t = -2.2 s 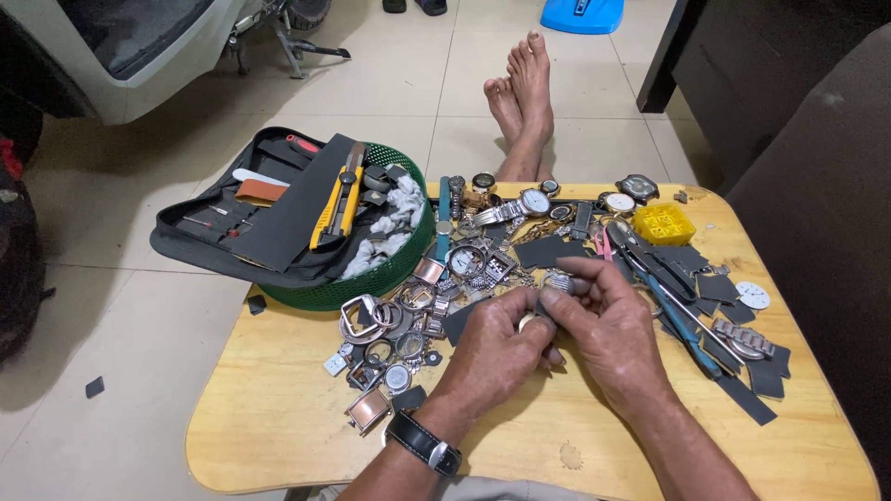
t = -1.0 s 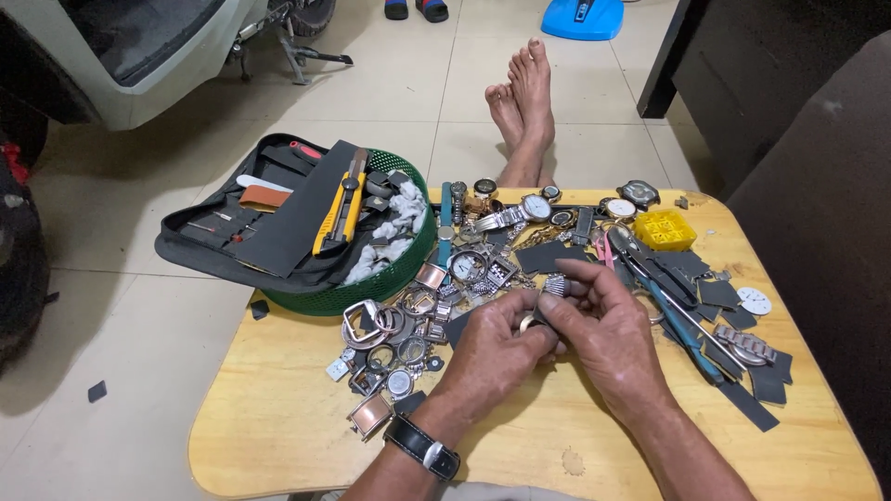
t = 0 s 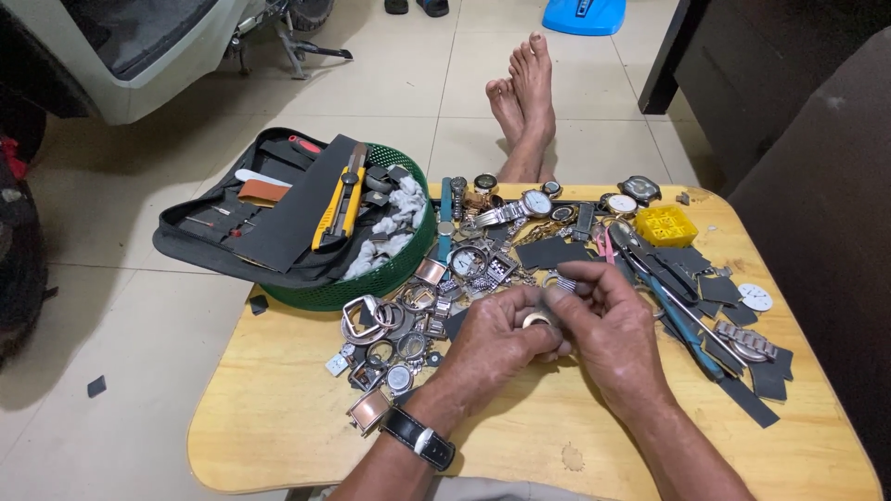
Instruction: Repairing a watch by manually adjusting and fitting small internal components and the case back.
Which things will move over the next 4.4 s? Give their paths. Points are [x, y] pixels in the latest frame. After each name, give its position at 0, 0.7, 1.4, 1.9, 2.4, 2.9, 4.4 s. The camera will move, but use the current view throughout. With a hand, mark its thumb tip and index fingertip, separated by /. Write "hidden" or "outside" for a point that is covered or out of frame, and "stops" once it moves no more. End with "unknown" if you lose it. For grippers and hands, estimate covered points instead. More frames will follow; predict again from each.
small dark sandpaper piece: hidden hidden hidden [574, 282] [556, 290] [556, 298] hidden
right hand: [554, 301]/[562, 271] [561, 292]/[571, 264] [552, 303]/[559, 269] [579, 280]/[582, 263] [563, 292]/[569, 265] [567, 293]/[579, 260] [563, 294]/[576, 264]

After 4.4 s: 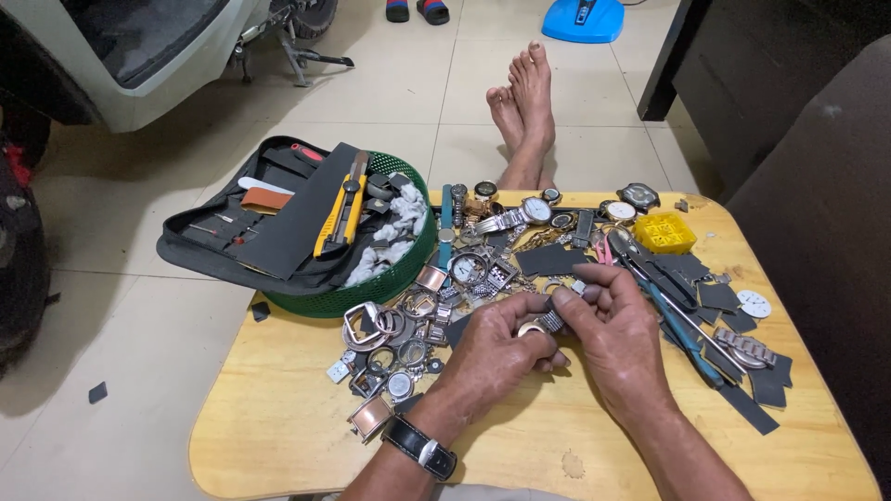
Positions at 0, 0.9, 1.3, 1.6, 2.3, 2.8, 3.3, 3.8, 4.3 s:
watch case with silver metal band: [546, 321] [561, 319] [549, 306] [533, 316] [546, 311] [544, 302] [549, 315] [551, 312] [560, 317]
left hand: [548, 347]/[561, 312] [551, 329]/[561, 320] [541, 315]/[548, 302] [533, 304]/[545, 289] [546, 325]/[540, 286] [541, 322]/[541, 283] [546, 325]/[542, 282] [541, 321]/[540, 285] [542, 327]/[550, 294]
right hand: [561, 301]/[574, 271] [578, 289]/[584, 268] [590, 287]/[594, 267] [545, 297]/[556, 273] [561, 280]/[574, 269] [551, 303]/[567, 273] [558, 297]/[563, 281] [564, 298]/[579, 273] [576, 289]/[581, 277]

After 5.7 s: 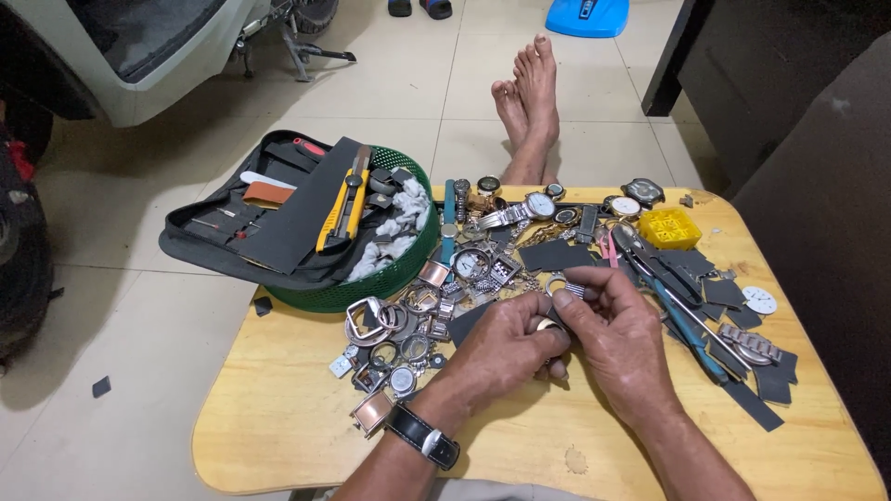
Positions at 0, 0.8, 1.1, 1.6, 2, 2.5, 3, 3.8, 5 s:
watch case with silver metal band: [554, 316] [549, 311] [547, 310] [558, 315] [554, 295] [561, 316] [558, 320] [568, 312] [553, 316]
small dark sandpaper piece: [557, 317] [552, 313] [549, 313] [567, 292] [570, 289] [574, 287] [573, 290] [571, 295] [560, 306]
left hand: [565, 342]/[570, 326] [560, 334]/[573, 314] [562, 332]/[573, 315] [558, 330]/[573, 310] [551, 326]/[564, 306] [551, 336]/[570, 305] [549, 335]/[572, 312] [562, 323]/[569, 323] [554, 330]/[558, 308]
right hand: [560, 305]/[566, 278] [559, 301]/[571, 267] [555, 300]/[570, 265] [573, 283]/[582, 271] [544, 299]/[569, 264] [584, 278]/[591, 263] [566, 288]/[579, 263] [580, 289]/[593, 262] [562, 286]/[582, 266]

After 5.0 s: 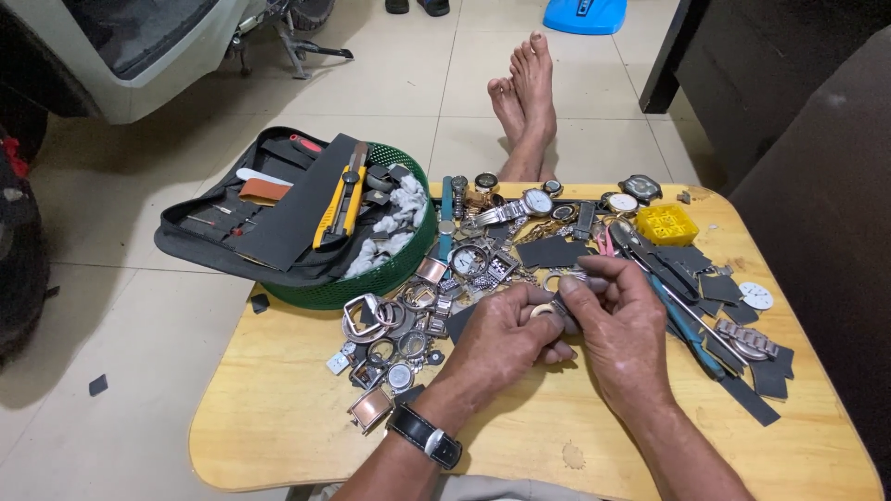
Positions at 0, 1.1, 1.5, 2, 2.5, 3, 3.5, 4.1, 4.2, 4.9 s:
watch case with silver metal band: [554, 312] [541, 299] [550, 311] [541, 304] [554, 311] [542, 306] [554, 314] [556, 311] [560, 312] [541, 287]
small dark sandpaper piece: [561, 302] hidden hidden hidden [560, 282] [561, 281] [563, 280] [573, 280] [574, 280] [586, 265]
left hand: [555, 325]/[558, 304] [551, 320]/[559, 291] [559, 325]/[567, 310] [554, 320]/[567, 291] [549, 328]/[566, 299] [541, 331]/[559, 288] [544, 332]/[566, 303] [540, 334]/[563, 294] [540, 334]/[561, 295] [532, 296]/[531, 270]
right hand: [563, 281]/[583, 262] [546, 298]/[558, 270] [559, 281]/[570, 265] [549, 291]/[561, 263] [571, 269]/[583, 258] [543, 283]/[561, 259] [571, 274]/[583, 257] [576, 276]/[588, 259] stops

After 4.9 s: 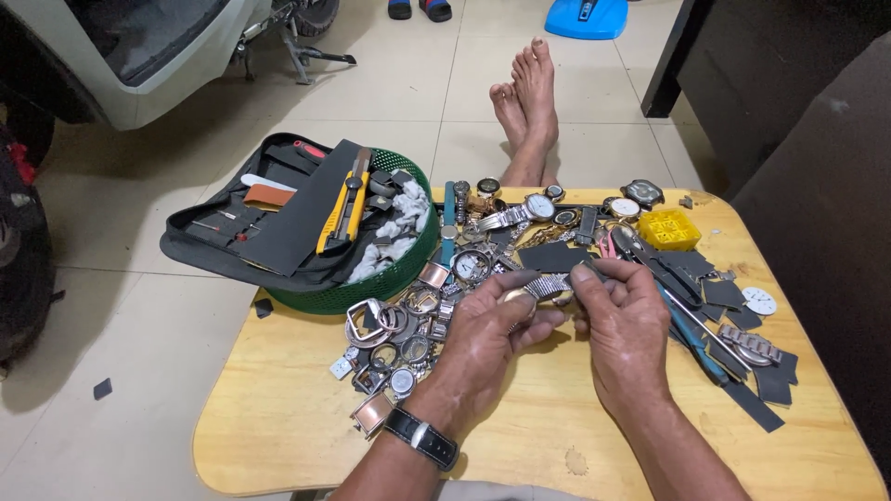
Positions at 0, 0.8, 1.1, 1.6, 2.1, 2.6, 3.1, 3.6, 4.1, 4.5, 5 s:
watch case with silver metal band: [540, 291] [547, 305] [552, 308] [552, 311] [551, 295] [558, 313] [550, 309] [551, 312] [556, 310] [566, 317] [566, 309]
small dark sandpaper piece: [585, 269] [574, 276] [571, 277] hidden hidden hidden hidden hidden hidden hidden [567, 292]
left hand: [531, 300]/[530, 274] [552, 316]/[553, 286] [554, 322]/[544, 280] [557, 324]/[546, 283] [548, 322]/[547, 279] [558, 322]/[548, 282] [550, 320]/[542, 280] [550, 322]/[551, 295] [549, 323]/[554, 297] [568, 346]/[571, 318] [569, 322]/[567, 323]
right hand: [580, 278]/[592, 264] [561, 279]/[576, 268] [560, 277]/[571, 264] [560, 278]/[568, 270] [545, 301]/[552, 278] [570, 280]/[578, 265] [560, 290]/[566, 270] [559, 284]/[576, 261] [568, 278]/[583, 259] stops

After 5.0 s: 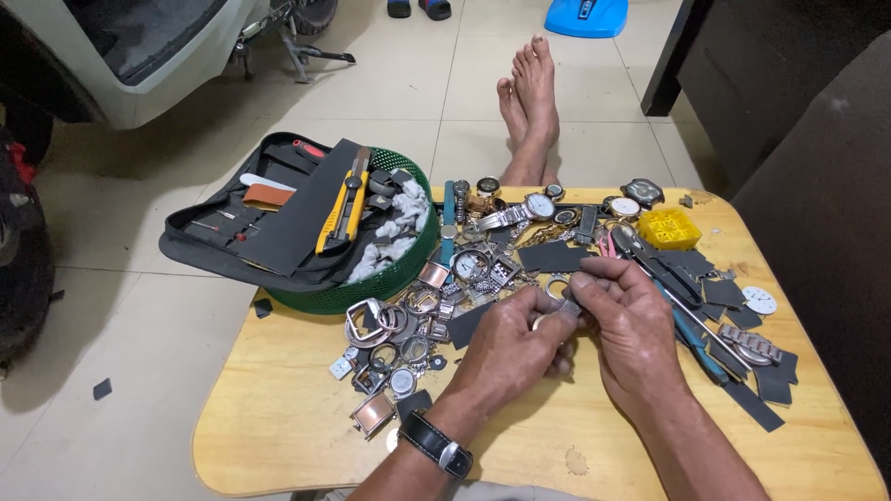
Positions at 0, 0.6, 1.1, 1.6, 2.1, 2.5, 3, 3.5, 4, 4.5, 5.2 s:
watch case with silver metal band: [568, 309] [566, 307] [557, 306] [565, 309] [548, 303] [555, 305] [562, 301] [551, 315] [547, 314] [559, 311] [551, 315]
left hand: [571, 322]/[569, 324] [563, 324]/[570, 328] [555, 323]/[571, 323] [553, 324]/[571, 327] [547, 317]/[562, 321] [546, 313]/[562, 323] [556, 307]/[548, 279] [541, 297]/[556, 323] [545, 312]/[566, 284] [557, 327]/[560, 306] [538, 330]/[557, 306]
right hand: [576, 278]/[586, 262] [573, 286]/[574, 269] [560, 294]/[560, 265] [575, 280]/[578, 266] [554, 292]/[575, 261] [562, 275]/[576, 262] [577, 269]/[583, 263] [582, 268]/[585, 264] [544, 299]/[548, 267] [570, 283]/[583, 265] [566, 272]/[577, 256]

